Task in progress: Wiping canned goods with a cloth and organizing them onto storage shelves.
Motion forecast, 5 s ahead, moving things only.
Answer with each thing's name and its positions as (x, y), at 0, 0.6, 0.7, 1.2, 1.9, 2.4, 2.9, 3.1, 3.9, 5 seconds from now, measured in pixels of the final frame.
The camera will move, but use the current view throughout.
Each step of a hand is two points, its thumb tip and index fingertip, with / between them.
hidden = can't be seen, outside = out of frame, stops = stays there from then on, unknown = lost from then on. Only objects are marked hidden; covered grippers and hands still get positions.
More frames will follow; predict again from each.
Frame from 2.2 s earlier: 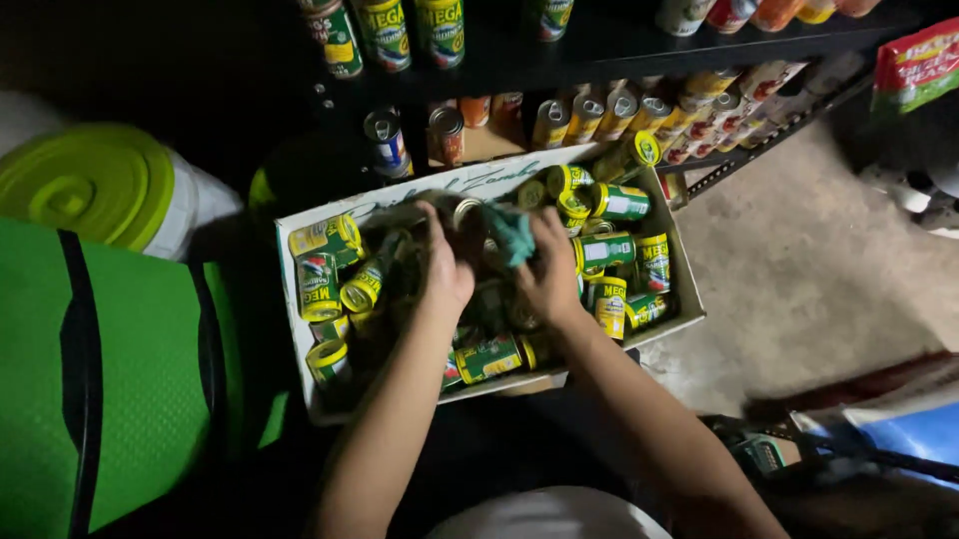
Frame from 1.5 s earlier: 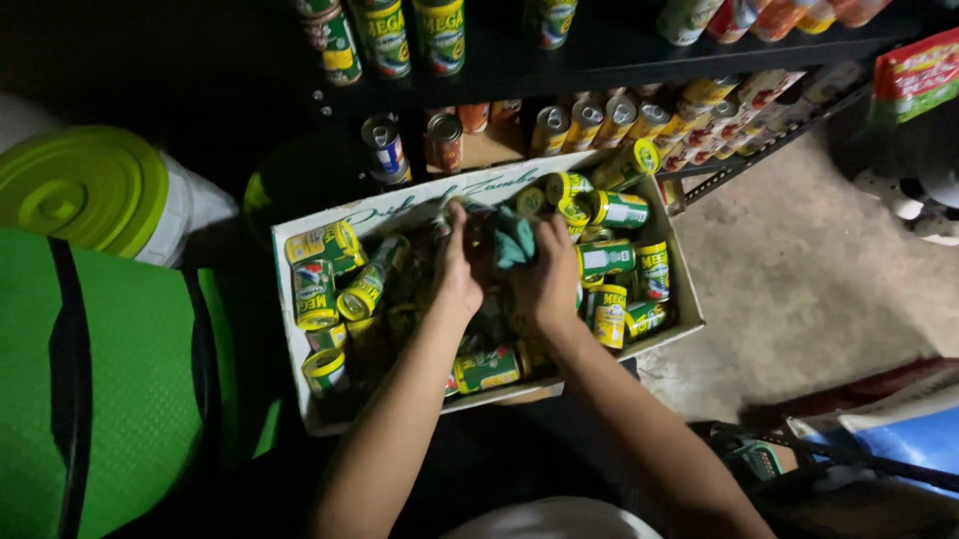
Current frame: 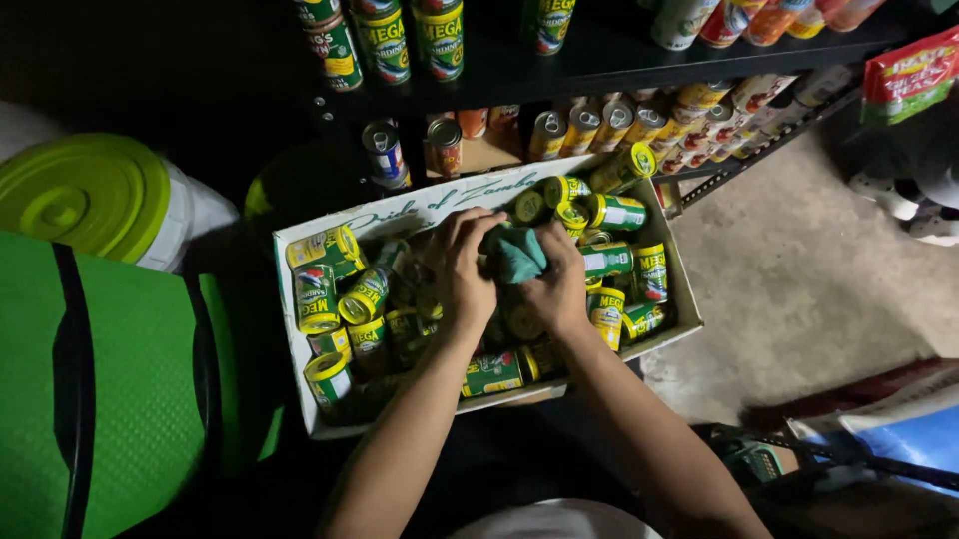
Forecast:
teal cloth: (517, 255) (507, 261) (508, 265) (515, 254) (537, 249) (531, 255) (539, 257) (545, 255) (583, 6) (612, 206)
green and yellow Mega sardine can: (487, 243) (484, 250) (485, 246) (489, 245) (467, 223) (474, 227) (504, 225) (518, 221) outside outside
left hand: (493, 237)/(506, 221) (492, 257)/(497, 229) (493, 254)/(496, 227) (498, 255)/(493, 226) (467, 210)/(441, 214) (446, 211)/(456, 210) (509, 232)/(482, 215) (522, 241)/(502, 210) (523, 50)/outside (526, 252)/(511, 204)
right hand: (507, 266)/(526, 262) (506, 278)/(509, 248) (507, 285)/(509, 255) (515, 273)/(513, 238) (524, 246)/(546, 229) (502, 257)/(523, 225) (524, 257)/(531, 227) (533, 254)/(538, 224) (561, 7)/outside (598, 233)/(601, 165)

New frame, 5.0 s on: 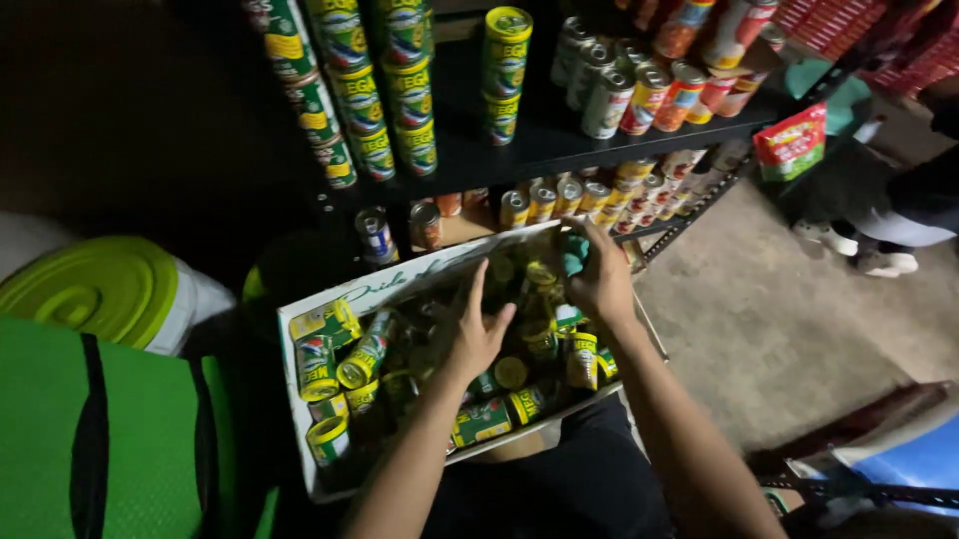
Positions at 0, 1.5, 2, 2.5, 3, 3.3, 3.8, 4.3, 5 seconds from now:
teal cloth: (574, 255) (458, 325) (451, 329) (455, 332) (458, 331) (486, 295) (485, 293) (485, 291) (469, 308)
green and yellow Mega sardine can: hidden (451, 290) (445, 293) (447, 296) (450, 298) (455, 310) (450, 305) (453, 302) (428, 286)
left hand: (503, 304)/(484, 261) (427, 267)/(452, 279) (430, 262)/(446, 284) (426, 267)/(445, 282) (432, 274)/(449, 284) (449, 276)/(456, 278) (436, 274)/(445, 277) (443, 270)/(454, 275) (410, 268)/(436, 276)
right hand: (565, 280)/(559, 220) (459, 332)/(454, 300) (457, 335)/(456, 296) (467, 342)/(455, 305) (464, 334)/(454, 303) (490, 312)/(485, 273) (475, 301)/(484, 271) (477, 302)/(488, 269) (473, 322)/(472, 303)

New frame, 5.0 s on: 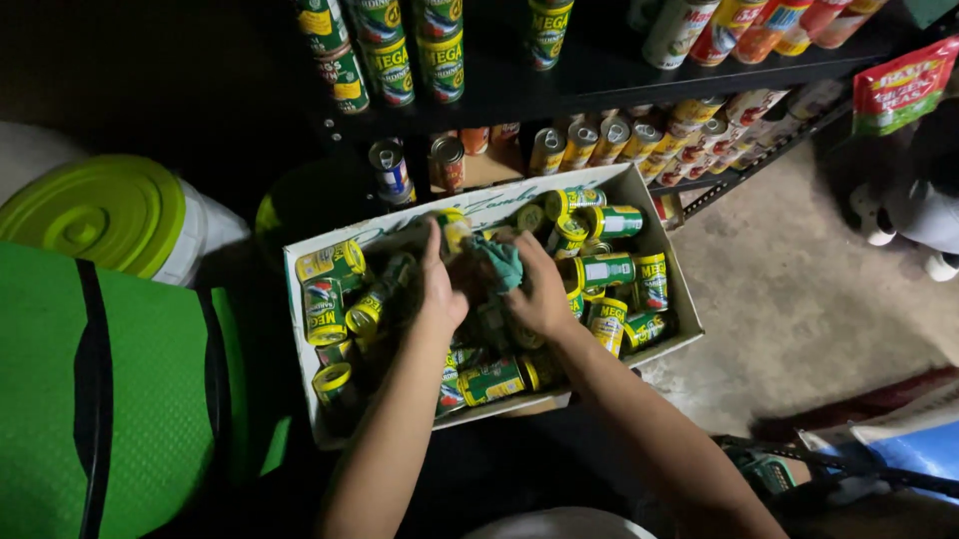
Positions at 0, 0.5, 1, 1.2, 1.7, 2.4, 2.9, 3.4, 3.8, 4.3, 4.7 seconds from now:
teal cloth: (501, 262) (515, 253) (510, 254) (499, 269) (501, 272) (519, 256) (514, 257) (514, 261) (519, 256) (532, 261) (520, 262)
green and yellow Mega sardine can: (457, 235) (464, 235) (461, 230) (462, 233) (455, 233) (483, 248) (491, 244) (494, 248) (496, 244) (470, 230) (492, 236)
left hand: (439, 215)/(465, 226) (462, 218)/(461, 232) (458, 215)/(455, 232) (457, 220)/(467, 230) (461, 217)/(448, 230) (489, 251)/(501, 226) (487, 246)/(492, 224) (494, 252)/(496, 228) (494, 250)/(499, 226) (494, 243)/(453, 216) (506, 254)/(477, 219)
right hand: (503, 277)/(503, 257) (511, 277)/(515, 251) (507, 277)/(517, 256) (499, 281)/(507, 266) (493, 284)/(511, 275) (508, 275)/(520, 265) (507, 278)/(519, 261) (509, 287)/(517, 260) (510, 271)/(528, 269) (502, 261)/(528, 243) (496, 260)/(523, 221)

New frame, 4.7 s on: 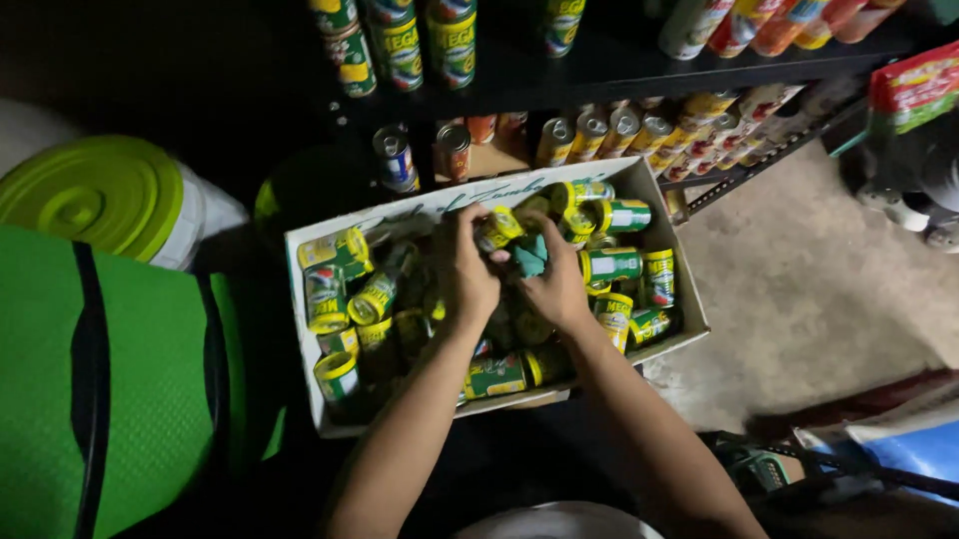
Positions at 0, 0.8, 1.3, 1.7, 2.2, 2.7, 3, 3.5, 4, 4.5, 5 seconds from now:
teal cloth: (529, 256) (569, 230) (625, 85) outside (619, 19) outside outside (642, 27) (620, 70) (615, 68) (610, 61)
green and yellow Mega sardine can: (560, 27) (560, 27) (560, 27) (560, 27) (560, 27) (586, 31) (582, 36) (579, 30) (574, 44) (576, 40) (575, 33)
green and yellow Mega sardine can: (501, 229) (544, 205) (605, 18) outside outside outside outside outside outside stops
left hand: (515, 248)/(486, 212) (515, 262)/(500, 199) (586, 86)/(538, 40) (595, 26)/outside (534, 77)/(531, 13) (531, 86)/(540, 74) (533, 91)/(544, 78) (538, 92)/(550, 58) (560, 96)/(549, 25) (560, 96)/(555, 22) (554, 102)/(539, 27)
right hand: (505, 254)/(532, 215) (532, 224)/(566, 179) (582, 79)/(617, 30) outside (598, 39)/outside outside outside (606, 4)/outside (572, 74)/(595, 38) stops

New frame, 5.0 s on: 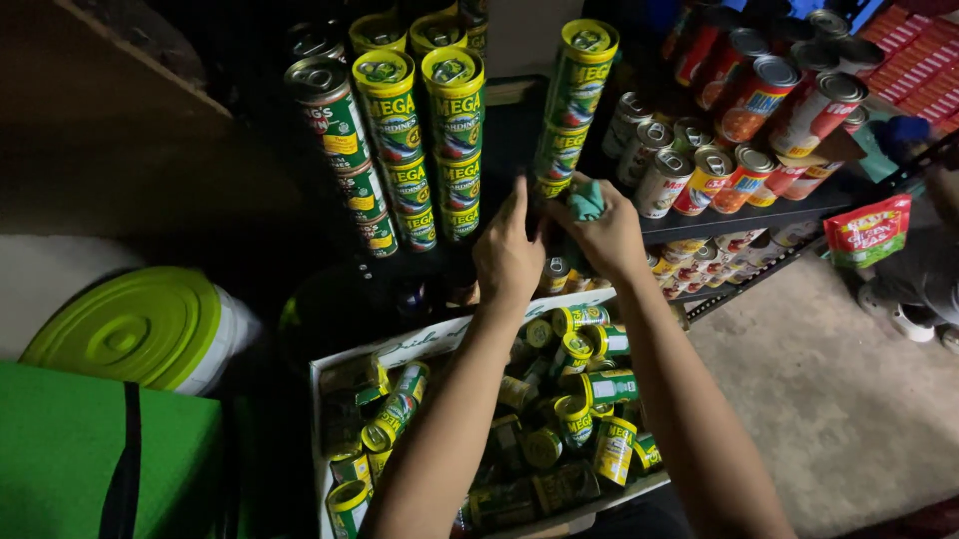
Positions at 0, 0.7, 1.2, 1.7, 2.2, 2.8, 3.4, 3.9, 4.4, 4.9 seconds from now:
teal cloth: (586, 201) (501, 124) (507, 137) (628, 251) (640, 332) (590, 335) (483, 399) (503, 373) (511, 368) (516, 368)
green and yellow Mega sardine can: (562, 150) (482, 51) (482, 69) (469, 68) hidden hidden hidden hidden hidden hidden
green and yellow Mega sardine can: (551, 187) (481, 96) (483, 110) (471, 110) hidden hidden hidden hidden hidden hidden
green and yellow Mega sardine can: (580, 72) (479, 3) (481, 22) hidden hidden hidden hidden hidden hidden hidden
green and yellow Mega sardine can: (608, 341) hidden hidden hidden (593, 307) (508, 334) (491, 337) (499, 334) (499, 351) (497, 355)
left hand: (539, 228)/(521, 174) (541, 243)/(535, 184) (537, 241)/(544, 195) (533, 227)/(546, 218) (569, 331)/(588, 296) (494, 313)/(513, 306) (478, 309)/(514, 331) (493, 333)/(513, 336) (485, 336)/(500, 341) (479, 344)/(495, 347)
right hand: (549, 210)/(567, 180) (498, 147)/(496, 118) (496, 151)/(500, 114) (620, 260)/(626, 207) (645, 346)/(655, 298) (588, 341)/(602, 316) (491, 403)/(484, 375) (500, 377)/(504, 346) (504, 382)/(500, 350) (506, 381)/(505, 358)

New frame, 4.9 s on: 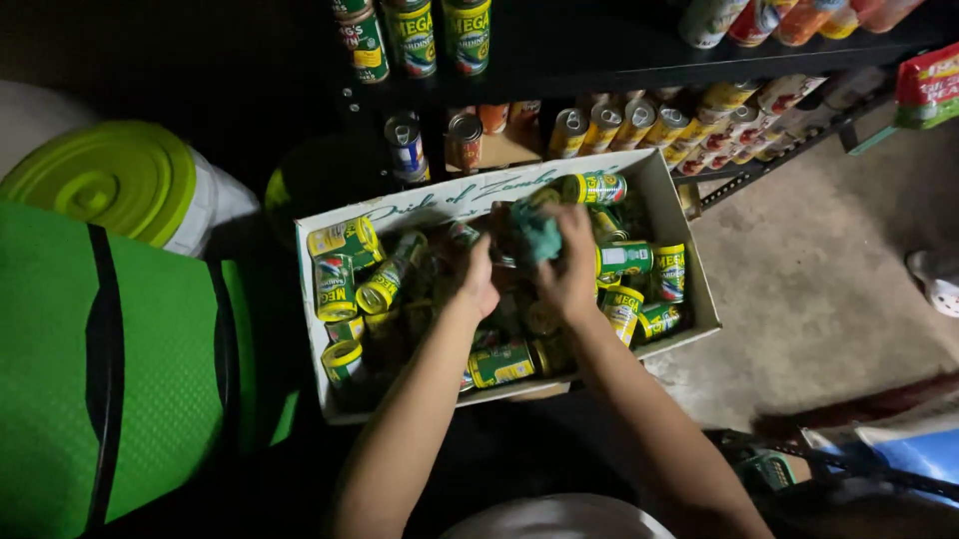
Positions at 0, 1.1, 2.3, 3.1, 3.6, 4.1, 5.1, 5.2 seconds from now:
teal cloth: (535, 234) (526, 228) (529, 231) (513, 249) (513, 250) (525, 237) (519, 246) (520, 246)
green and yellow Mega sardine can: (509, 232) (507, 220) (508, 223) (483, 205) (485, 205) (469, 197) (502, 216) (503, 219)
left hand: (492, 219)/(506, 227) (492, 208)/(502, 213) (485, 194)/(504, 216) (482, 185)/(474, 208) (482, 191)/(509, 198) (495, 182)/(466, 190) (505, 217)/(512, 193) (505, 218)/(516, 196)
right hand: (522, 248)/(526, 222) (535, 239)/(536, 206) (516, 254)/(525, 226) (501, 265)/(514, 235) (504, 256)/(518, 239) (520, 268)/(536, 250) (512, 254)/(523, 249) (510, 249)/(517, 239)

